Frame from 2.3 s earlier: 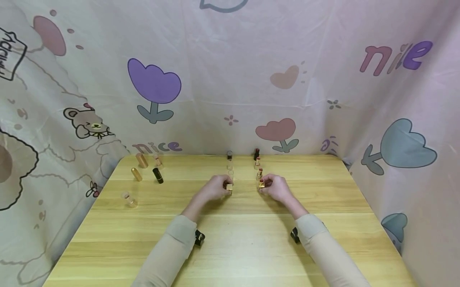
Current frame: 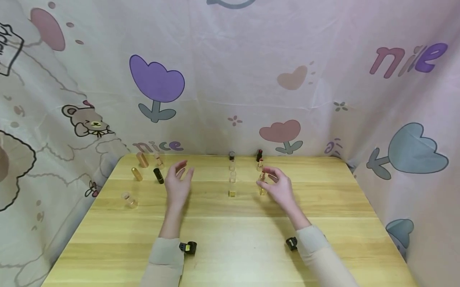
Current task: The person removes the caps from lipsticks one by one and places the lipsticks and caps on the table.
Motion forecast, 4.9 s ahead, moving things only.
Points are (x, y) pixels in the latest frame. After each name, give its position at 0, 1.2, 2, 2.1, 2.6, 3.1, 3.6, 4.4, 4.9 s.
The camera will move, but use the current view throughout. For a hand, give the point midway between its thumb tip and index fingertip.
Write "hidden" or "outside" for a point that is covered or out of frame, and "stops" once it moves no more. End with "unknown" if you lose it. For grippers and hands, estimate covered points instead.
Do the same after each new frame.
black lipstick cap: (157, 172) (156, 172) (166, 170) (170, 169) (187, 165) (194, 166) (193, 166) (196, 164) (182, 161)
black and gold lipstick: (160, 180) hidden (176, 176) (180, 174) (197, 171) (207, 172) (206, 172) (207, 169) (220, 170)
left hand: (183, 165) (150, 172) (160, 170) (163, 169) (180, 164) (188, 165) (185, 165) (189, 164) (173, 160)
right hand: (256, 176) (211, 169) (194, 170) (193, 170) (192, 171) (196, 172) (196, 172) (202, 170) (216, 171)

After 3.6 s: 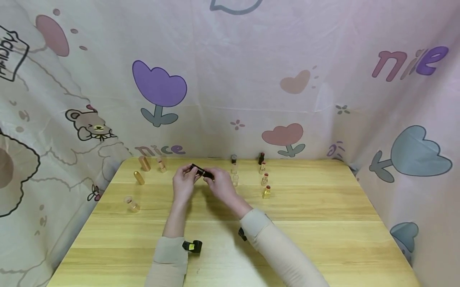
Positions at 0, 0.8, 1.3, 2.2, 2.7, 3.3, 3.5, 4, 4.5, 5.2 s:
black lipstick cap: (195, 169) (199, 167) (185, 164) (216, 176) (228, 186) (235, 198) (235, 202) (235, 203) stops
black and gold lipstick: (208, 175) (210, 172) (223, 173) (255, 175) (269, 183) (276, 196) (275, 198) (272, 204) stops
left hand: (188, 168) (192, 167) (175, 163) (211, 174) (226, 187) (231, 201) (232, 206) (232, 207) stops
right hand: (198, 175) (204, 173) (219, 175) (249, 178) (264, 188) (271, 199) (269, 202) (266, 209) (265, 211) (265, 213)

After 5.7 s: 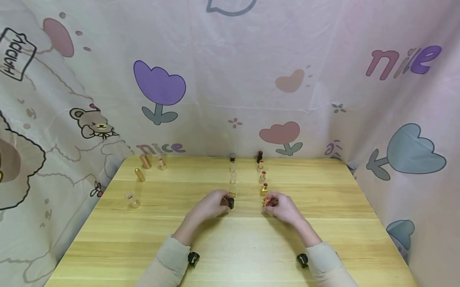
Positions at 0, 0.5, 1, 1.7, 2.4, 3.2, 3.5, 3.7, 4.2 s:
clear lipstick cap: (131, 199) (131, 199) (131, 199) (131, 199) (130, 198) (129, 198) (128, 197) (132, 194) (148, 188)
left hand: (226, 206) (225, 207) (217, 196) (174, 173) (129, 177) (119, 195) (124, 194) (129, 192) (148, 183)
right hand: (260, 208) (261, 207) (260, 200) (253, 184) (223, 175) (198, 180) (189, 182) (186, 183) (185, 184)

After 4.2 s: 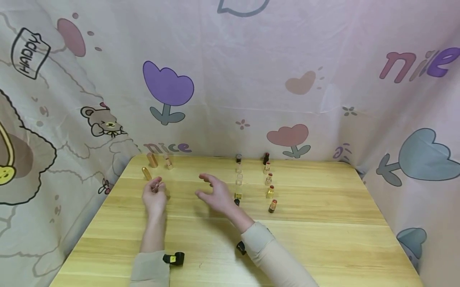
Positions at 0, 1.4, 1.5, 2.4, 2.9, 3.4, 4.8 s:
clear lipstick cap: (155, 187) (193, 185) (194, 184) (192, 182) (192, 181) (221, 193) (235, 221)
lipstick with clear base: hidden (202, 189) (203, 189) (220, 192) (243, 192) (264, 198) (275, 222)
left hand: (155, 182) (191, 179) (192, 179) unknown
right hand: (192, 184) (194, 188) (195, 188) (217, 197) (239, 195) (259, 202) (269, 227)

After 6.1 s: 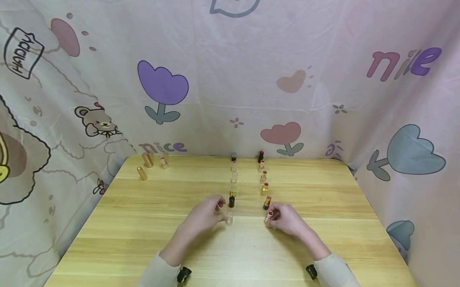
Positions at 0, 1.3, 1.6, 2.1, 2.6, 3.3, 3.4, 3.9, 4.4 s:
rounded gold lipstick cap: (139, 170) (139, 170) (139, 170) (141, 171) (145, 173) (157, 175) (159, 175) (173, 175) (185, 173)
slim round gold lipstick: (144, 177) (144, 177) (146, 177) (149, 178) (152, 179) (166, 178) (169, 178) (183, 177) (196, 176)
left hand: (221, 213) (129, 168) (130, 169) (133, 172) (137, 174) (149, 175) (151, 175) (165, 175) (178, 173)
right hand: (263, 224) (263, 224) (263, 224) (263, 223) (262, 218) (259, 199) (257, 195) (240, 184) (225, 174)

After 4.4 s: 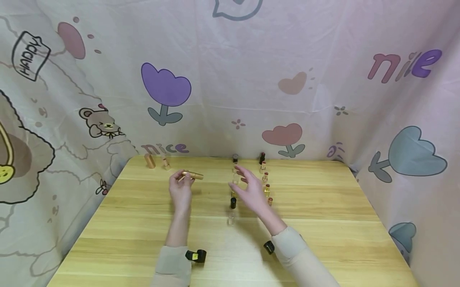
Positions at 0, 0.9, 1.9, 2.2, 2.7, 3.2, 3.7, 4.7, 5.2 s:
rounded gold lipstick cap: (187, 173) (206, 173) (210, 174) (197, 172) (199, 172) (211, 183) (221, 199) (229, 225) (230, 232)
slim round gold lipstick: (198, 176) (219, 179) (221, 180) (227, 178) (239, 178) (255, 182) (262, 200) (266, 231) (269, 236)
left hand: (180, 174) (199, 173) (204, 174) (191, 172) (192, 172) (208, 185) (218, 202) (227, 229) (226, 237)
right hand: (227, 175) (210, 178) (214, 179) (221, 180) (234, 180) (250, 186) (256, 205) (261, 237) (265, 243)

